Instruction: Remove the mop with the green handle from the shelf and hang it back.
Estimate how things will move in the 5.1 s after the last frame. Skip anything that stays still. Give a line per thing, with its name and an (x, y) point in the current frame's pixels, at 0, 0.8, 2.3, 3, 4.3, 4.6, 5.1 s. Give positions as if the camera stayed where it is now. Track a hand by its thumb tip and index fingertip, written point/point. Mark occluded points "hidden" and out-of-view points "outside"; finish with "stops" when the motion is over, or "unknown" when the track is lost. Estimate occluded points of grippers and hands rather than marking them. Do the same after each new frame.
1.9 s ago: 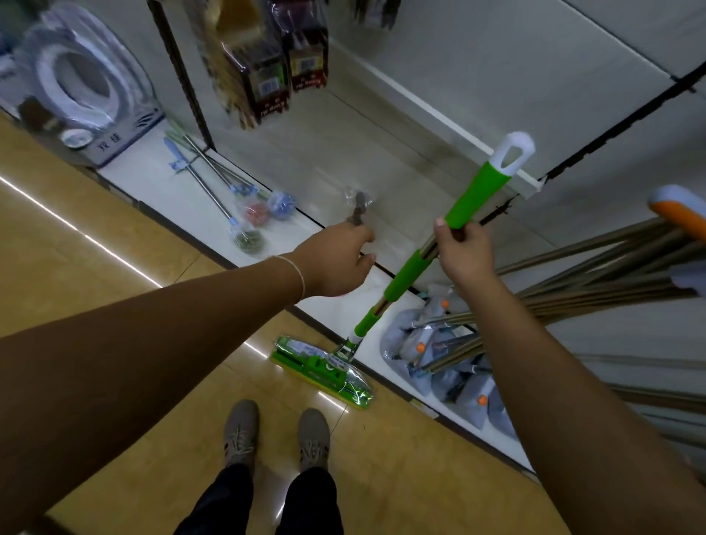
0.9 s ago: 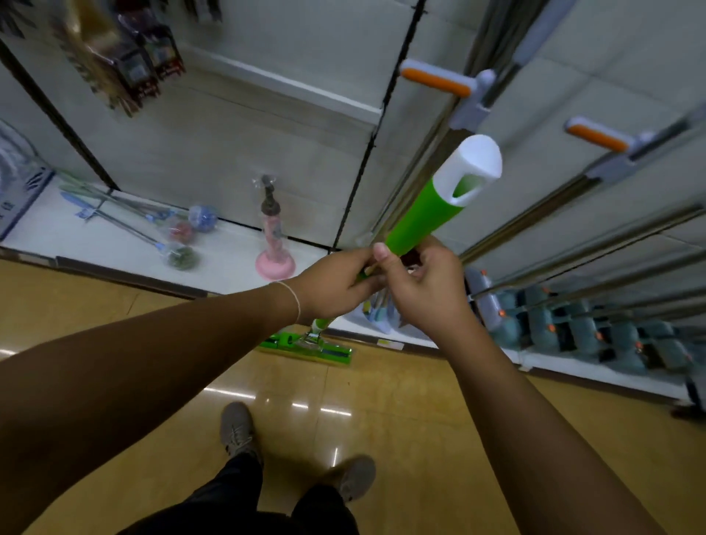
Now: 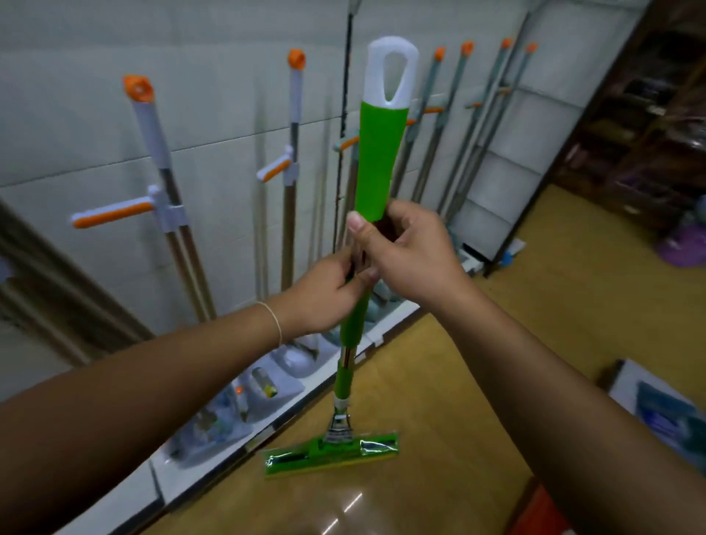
green-handled sponge mop: (356, 309) (516, 181) outside outside outside outside outside
left hand: (379, 264)/(380, 266) (565, 153)/(559, 162) outside outside outside outside outside
right hand: (350, 212)/(359, 229) (573, 90)/(567, 112) outside outside outside outside outside

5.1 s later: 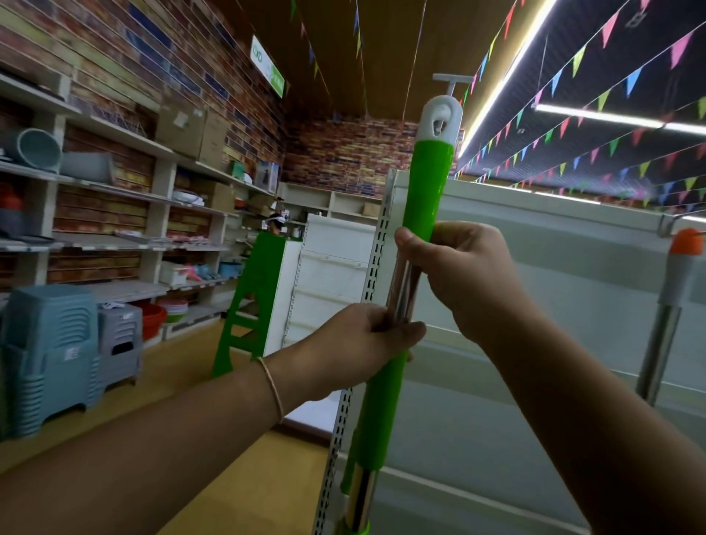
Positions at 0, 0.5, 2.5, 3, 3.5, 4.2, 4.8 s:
green-handled sponge mop: (383, 397) (395, 374) (381, 374) (378, 389) (375, 403) (372, 420) (359, 495)
left hand: (425, 324)/(416, 340) (429, 301)/(422, 322) (407, 292)/(404, 314) unknown
right hand: (398, 229)/(403, 253) (402, 226)/(406, 244) (390, 251)/(402, 263) unknown

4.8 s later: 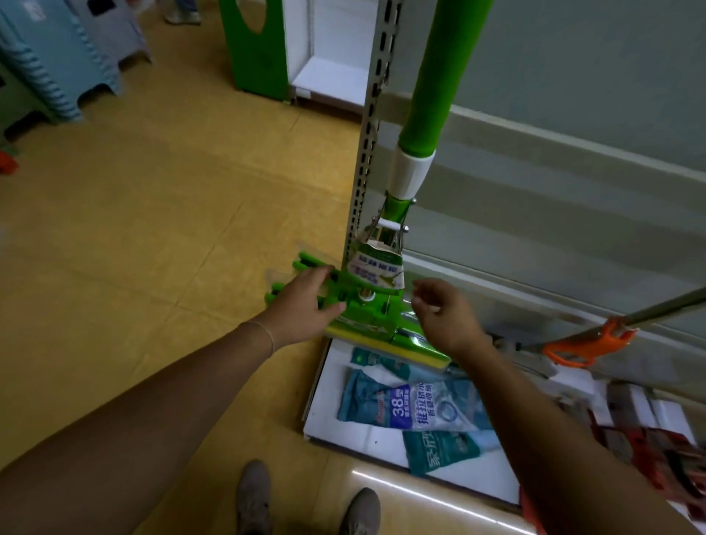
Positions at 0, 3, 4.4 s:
green-handled sponge mop: (415, 160) (425, 181) (408, 170)
left hand: (347, 301)/(337, 263) (389, 255)/(393, 229) (376, 290)/(359, 270)
right hand: (415, 302)/(414, 287) (405, 294)/(400, 274) (382, 298)/(405, 284)

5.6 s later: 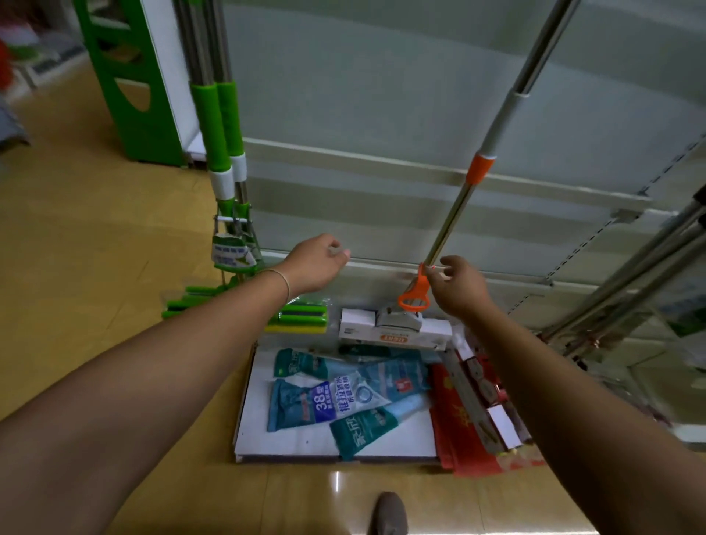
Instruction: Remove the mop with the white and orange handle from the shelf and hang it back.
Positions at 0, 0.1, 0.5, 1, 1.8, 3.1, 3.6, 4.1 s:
white and orange-handled mop: (481, 165) (481, 165) (481, 165) (468, 174) (469, 182) (462, 183) (456, 178) (452, 178)
left hand: (349, 251)/(338, 246) (371, 251)/(357, 242) (445, 214)/(432, 210) (461, 218)/(453, 212) (461, 229)/(454, 226) (460, 232)/(452, 227) (456, 222)/(446, 217) (452, 233)/(436, 216)
right hand: (428, 268)/(442, 263) (445, 267)/(458, 259) (452, 255)/(458, 246) (431, 267)/(429, 256) (436, 276)/(428, 270) (427, 291)/(421, 278) (427, 277)/(419, 265) (425, 268)/(426, 257)

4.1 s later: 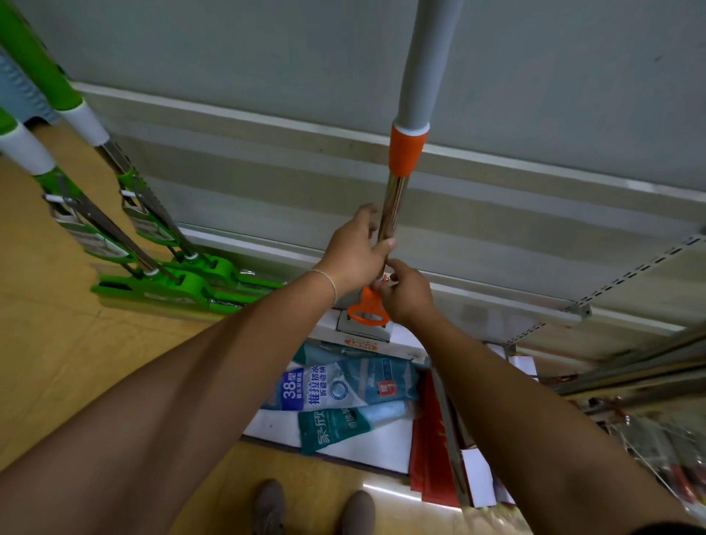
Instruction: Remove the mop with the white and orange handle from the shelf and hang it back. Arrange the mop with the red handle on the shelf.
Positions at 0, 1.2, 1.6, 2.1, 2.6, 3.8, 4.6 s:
white and orange-handled mop: (406, 152) (406, 170) stops
left hand: (396, 238)/(381, 209) (439, 344)/(426, 301) (632, 418)/(603, 350) outside outside (678, 411)/(622, 363) outside/(602, 399)
right hand: (372, 278)/(384, 260) (490, 346)/(509, 309) (681, 408)/(690, 354) outside outside (697, 412)/(677, 396) (674, 458)/(675, 464)

